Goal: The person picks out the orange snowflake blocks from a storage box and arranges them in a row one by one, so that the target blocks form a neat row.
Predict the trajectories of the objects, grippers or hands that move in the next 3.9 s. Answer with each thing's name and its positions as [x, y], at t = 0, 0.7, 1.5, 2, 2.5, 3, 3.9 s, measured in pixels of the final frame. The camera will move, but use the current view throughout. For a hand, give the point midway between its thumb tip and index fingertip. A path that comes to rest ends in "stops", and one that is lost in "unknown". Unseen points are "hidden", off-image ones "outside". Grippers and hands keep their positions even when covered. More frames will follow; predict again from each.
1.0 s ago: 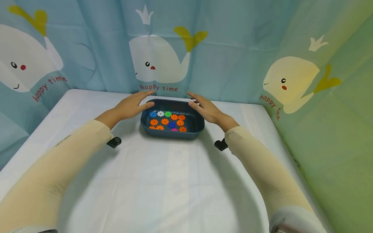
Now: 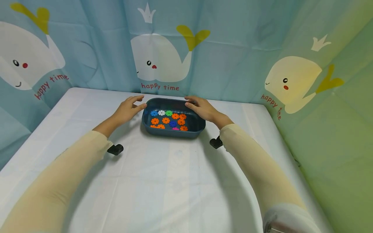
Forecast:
left hand: [152, 100] [152, 106] stops
right hand: [192, 101] [190, 105] [190, 108] [189, 111] [189, 113] stops

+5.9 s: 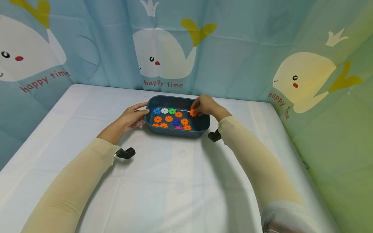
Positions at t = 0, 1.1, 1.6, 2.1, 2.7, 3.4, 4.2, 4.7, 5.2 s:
orange snowflake block: [193, 113] [203, 108] [211, 108] [215, 109] [216, 113] [217, 118] stops
right hand: [200, 111] [211, 106] [219, 106] [222, 107] [224, 113] [225, 117] [225, 116] [217, 107] [206, 104]

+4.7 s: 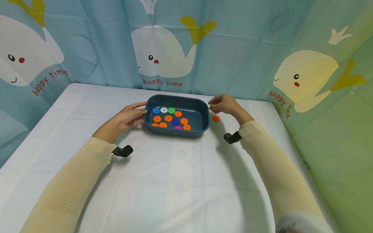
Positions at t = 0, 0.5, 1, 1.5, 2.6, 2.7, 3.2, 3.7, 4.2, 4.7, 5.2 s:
right hand: [217, 106] [206, 104] [197, 108] [193, 113] [191, 119] [191, 119] [190, 120] [191, 120] [192, 119] [193, 118] [194, 117]

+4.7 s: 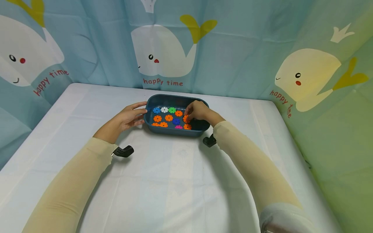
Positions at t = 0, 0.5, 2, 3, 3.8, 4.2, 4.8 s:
orange snowflake block: [186, 118] [188, 118] [198, 112] [205, 110] [209, 110] [214, 110] [219, 112]
right hand: [193, 118] [195, 116] [205, 109] [213, 108] [217, 108] [221, 108] [227, 110]

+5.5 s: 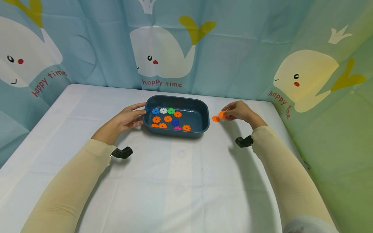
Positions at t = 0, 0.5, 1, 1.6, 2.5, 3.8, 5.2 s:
right hand: [231, 113] [232, 116] [232, 117] [232, 117] [225, 110] [193, 120] [192, 126]

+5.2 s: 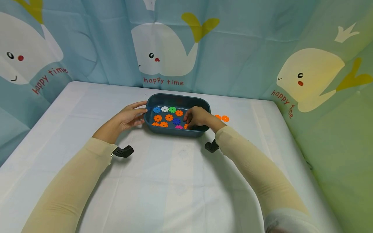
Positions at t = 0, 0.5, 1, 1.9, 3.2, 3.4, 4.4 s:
orange snowflake block: [187, 126] [187, 125] [188, 125] [189, 126] [196, 118] [198, 117] [207, 114]
right hand: [194, 125] [194, 125] [195, 125] [196, 124] [205, 117] [206, 116] [215, 113]

